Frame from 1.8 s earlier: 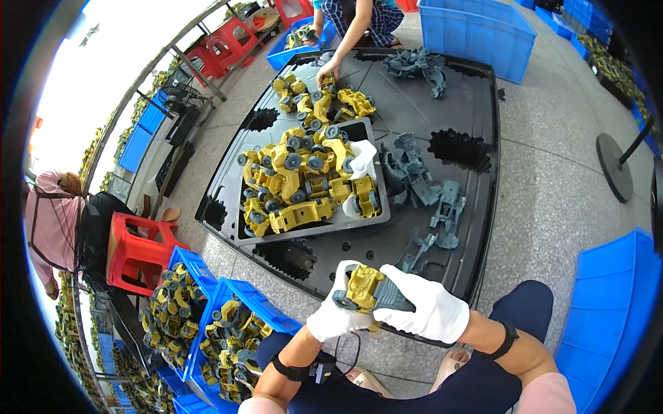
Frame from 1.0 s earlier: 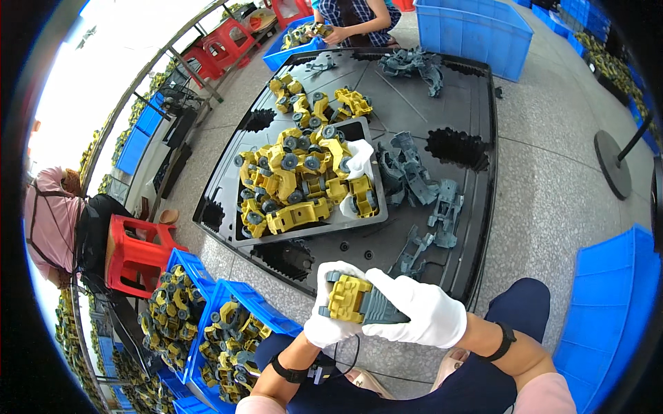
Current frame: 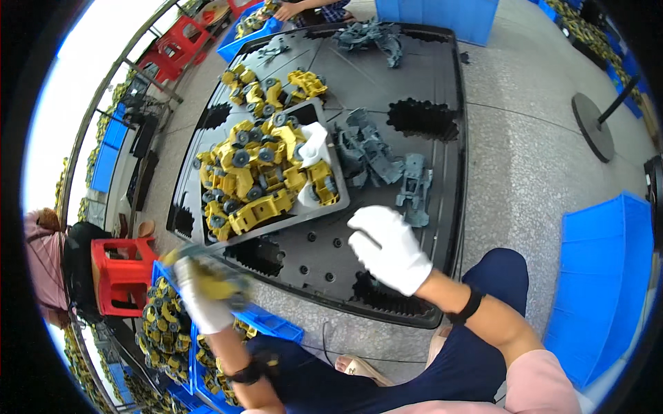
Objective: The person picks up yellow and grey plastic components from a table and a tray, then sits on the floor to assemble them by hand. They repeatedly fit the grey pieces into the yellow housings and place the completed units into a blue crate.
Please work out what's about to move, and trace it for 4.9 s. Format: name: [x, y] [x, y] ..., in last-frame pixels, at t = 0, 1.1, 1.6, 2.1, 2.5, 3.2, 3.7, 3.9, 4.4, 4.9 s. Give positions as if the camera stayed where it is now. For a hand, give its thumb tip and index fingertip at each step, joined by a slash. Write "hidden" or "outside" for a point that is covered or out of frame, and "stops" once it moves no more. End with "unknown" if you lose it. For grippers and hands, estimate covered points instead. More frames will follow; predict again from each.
yellow toy truck body: [260, 211] [260, 211] [260, 211] [260, 211] [262, 211] [335, 232] [317, 270] [297, 277] [311, 275] [321, 273]
grey plastic truck part: hidden [377, 264] [374, 226] [386, 213] [395, 204] [373, 217] [358, 258] [339, 279] [355, 282] [360, 280]
left hand: [187, 271]/[202, 265] [221, 258]/[210, 246] [366, 246]/[363, 234] [269, 213]/[256, 204] [258, 220]/[237, 206] [327, 259]/[332, 247] [347, 296]/[343, 255] [344, 296]/[331, 254] [348, 284]/[330, 248] [352, 286]/[339, 252]
right hand: [360, 237]/[358, 219] [396, 259]/[369, 226] [397, 229]/[387, 188] [381, 232]/[384, 194] [390, 219]/[395, 190] [354, 244]/[367, 219] [348, 287]/[348, 248] [339, 312]/[337, 261] [349, 305]/[356, 258] [356, 298]/[365, 254]

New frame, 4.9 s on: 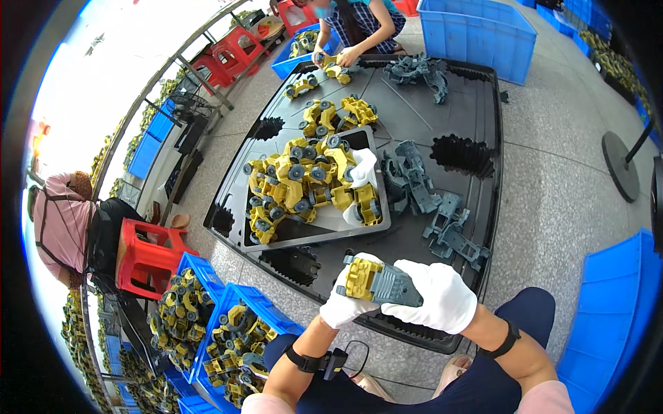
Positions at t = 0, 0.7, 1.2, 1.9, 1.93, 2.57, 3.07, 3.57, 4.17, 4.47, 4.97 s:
yellow toy truck body: [362, 279] [361, 286] [358, 292] [353, 284] [359, 285] [339, 285] [212, 357] hidden hidden hidden hidden
grey plastic truck part: [397, 288] [393, 297] [391, 301] [387, 281] [391, 276] [344, 266] hidden hidden hidden hidden hidden
yellow toy truck body: [367, 205] [367, 205] [367, 205] [367, 205] [367, 205] [367, 205] [367, 205] [367, 205] [366, 196] [355, 204] [389, 283]
grey plastic truck part: [464, 247] [464, 247] [464, 247] [464, 247] [464, 247] [464, 247] [463, 248] [454, 221] [435, 238] [435, 239] [419, 237]
left hand: [384, 298]/[378, 266] [387, 307]/[380, 272] [379, 325]/[383, 282] [384, 314]/[382, 279] [386, 309]/[386, 279] [325, 263]/[337, 257] [192, 358]/[200, 357] [224, 287]/[220, 280] [373, 205]/[366, 198] [348, 200]/[345, 198] [394, 311]/[401, 273]
right hand: [389, 305]/[404, 267] [385, 322]/[401, 271] [381, 322]/[395, 274] [377, 299]/[389, 255] [383, 290]/[393, 252] [376, 271]/[378, 245] [472, 248]/[477, 237] [451, 244]/[453, 239] [426, 268]/[425, 261] [427, 269]/[427, 263] [403, 263]/[401, 245]

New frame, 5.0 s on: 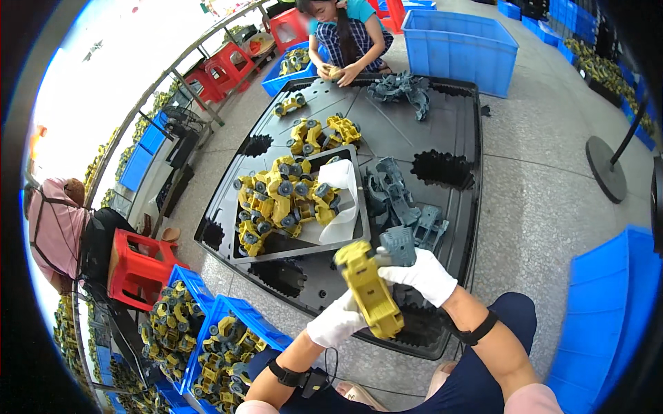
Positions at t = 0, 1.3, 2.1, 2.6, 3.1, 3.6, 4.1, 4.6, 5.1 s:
yellow toy truck body: [369, 290] [359, 304] [345, 286] [346, 291] [346, 297] [345, 295] [350, 305] [193, 359] hidden
grey plastic truck part: [398, 246] [391, 267] [378, 294] [373, 302] [369, 310] [366, 297] [362, 288] [203, 355] hidden
left hand: [374, 317]/[382, 281] [373, 324]/[374, 286] [372, 315]/[348, 262] [373, 308]/[345, 267] [372, 319]/[346, 273] [372, 321]/[369, 288] [336, 282]/[358, 280] [177, 346]/[180, 372] [200, 293]/[195, 286]
right hand: [382, 271]/[381, 255] [382, 288]/[389, 281] [369, 316]/[374, 275] [363, 321]/[371, 281] [360, 330]/[370, 289] [355, 306]/[368, 274] [362, 290]/[363, 266] [456, 230]/[451, 214] [411, 228]/[424, 214]

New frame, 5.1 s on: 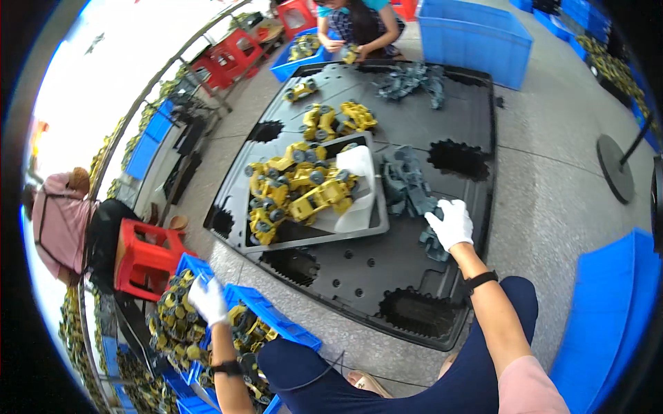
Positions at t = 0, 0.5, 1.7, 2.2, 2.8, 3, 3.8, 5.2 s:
yellow toy truck body: [321, 197] [334, 191] [365, 264] [365, 264] [362, 273] [366, 275] [207, 302] hidden
grey plastic truck part: [436, 223] [442, 207] [399, 265] [392, 275] [388, 290] [387, 275] [214, 298] hidden
grey plastic truck part: hidden [442, 244] [442, 244] [442, 244] [442, 244] [442, 244] [442, 244] [431, 264]
left hand: [214, 281]/[210, 275] [330, 206]/[316, 184] [387, 279]/[366, 239] [387, 278]/[356, 235] [389, 292]/[363, 247] [382, 295]/[373, 259] [185, 291]/[188, 297] [315, 222]/[314, 222]
right hand: [429, 217]/[442, 203] [437, 219]/[455, 193] [395, 283]/[402, 245] [388, 292]/[394, 252] [383, 305]/[389, 262] [382, 292]/[390, 248] [449, 225]/[453, 215] [437, 253]/[430, 251]

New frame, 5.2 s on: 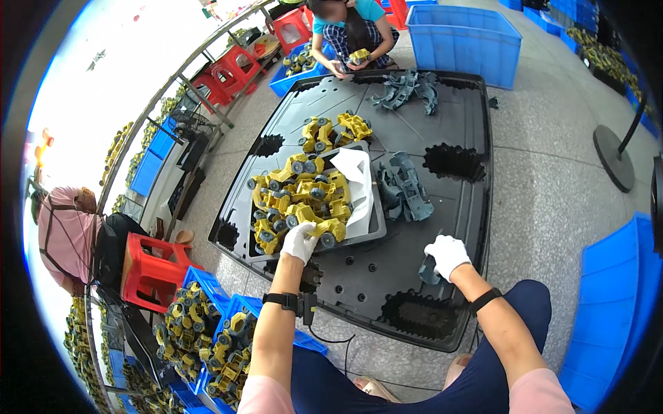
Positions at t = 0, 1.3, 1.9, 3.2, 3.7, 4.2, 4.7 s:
yellow toy truck body: [316, 225] [355, 277] [360, 279] [324, 286] [214, 359] hidden hidden
grey plastic truck part: [431, 267] [391, 264] [387, 279] [326, 267] [221, 354] hidden hidden
grey plastic truck part: [411, 186] [411, 186] [411, 186] [411, 186] [407, 186] [413, 226] [394, 266]
left hand: [316, 231]/[315, 231] [355, 301]/[353, 250] [367, 305]/[359, 260] [330, 287]/[321, 278] [199, 366]/[203, 364] [269, 249]/[260, 239] [306, 247]/[294, 234]
right hand: [436, 255]/[430, 254] [381, 279]/[391, 244] [379, 300]/[386, 257] [362, 274]/[365, 245] [415, 230]/[418, 206] [423, 265]/[430, 256] [389, 192]/[397, 167]

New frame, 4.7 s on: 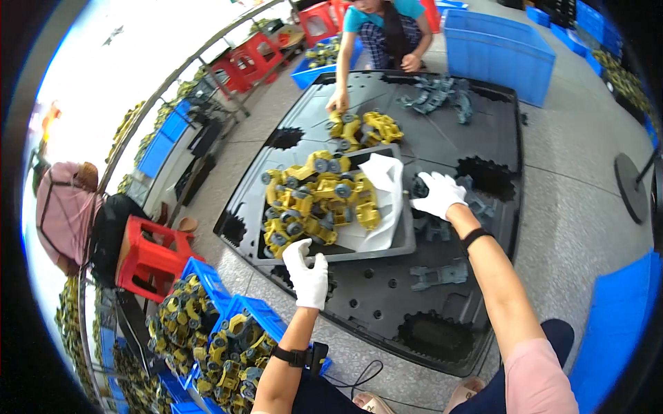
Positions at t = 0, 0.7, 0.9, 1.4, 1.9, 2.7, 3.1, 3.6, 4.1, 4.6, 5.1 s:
yellow toy truck body: [277, 238] [288, 232] [285, 246] [335, 274] [376, 296] [388, 309] [387, 316] [383, 303] [388, 310] [385, 319] [388, 307]
grey plastic truck part: [474, 199] [475, 195] [463, 204] [410, 265] [419, 290] [414, 315] [421, 318] [420, 322] [424, 336] [416, 344] [418, 317]
bunch of grey plastic truck parts: [430, 212] [446, 262] stops
left hand: [320, 257]/[308, 242] [295, 238]/[286, 229] [285, 244]/[274, 239] [318, 300]/[337, 259] [349, 317]/[374, 270] [403, 324]/[394, 274] [397, 345]/[398, 280] [401, 333]/[386, 280] [406, 328]/[387, 289] [399, 343]/[390, 297] [419, 337]/[414, 298]
right hand: [414, 203]/[425, 177] [475, 210]/[484, 190] [469, 218]/[467, 212] [435, 281]/[428, 272] [422, 305]/[422, 286] [410, 334]/[412, 306] [415, 335]/[420, 311] [416, 341]/[424, 290] [421, 343]/[431, 291] [413, 356]/[423, 303] [409, 337]/[421, 285]

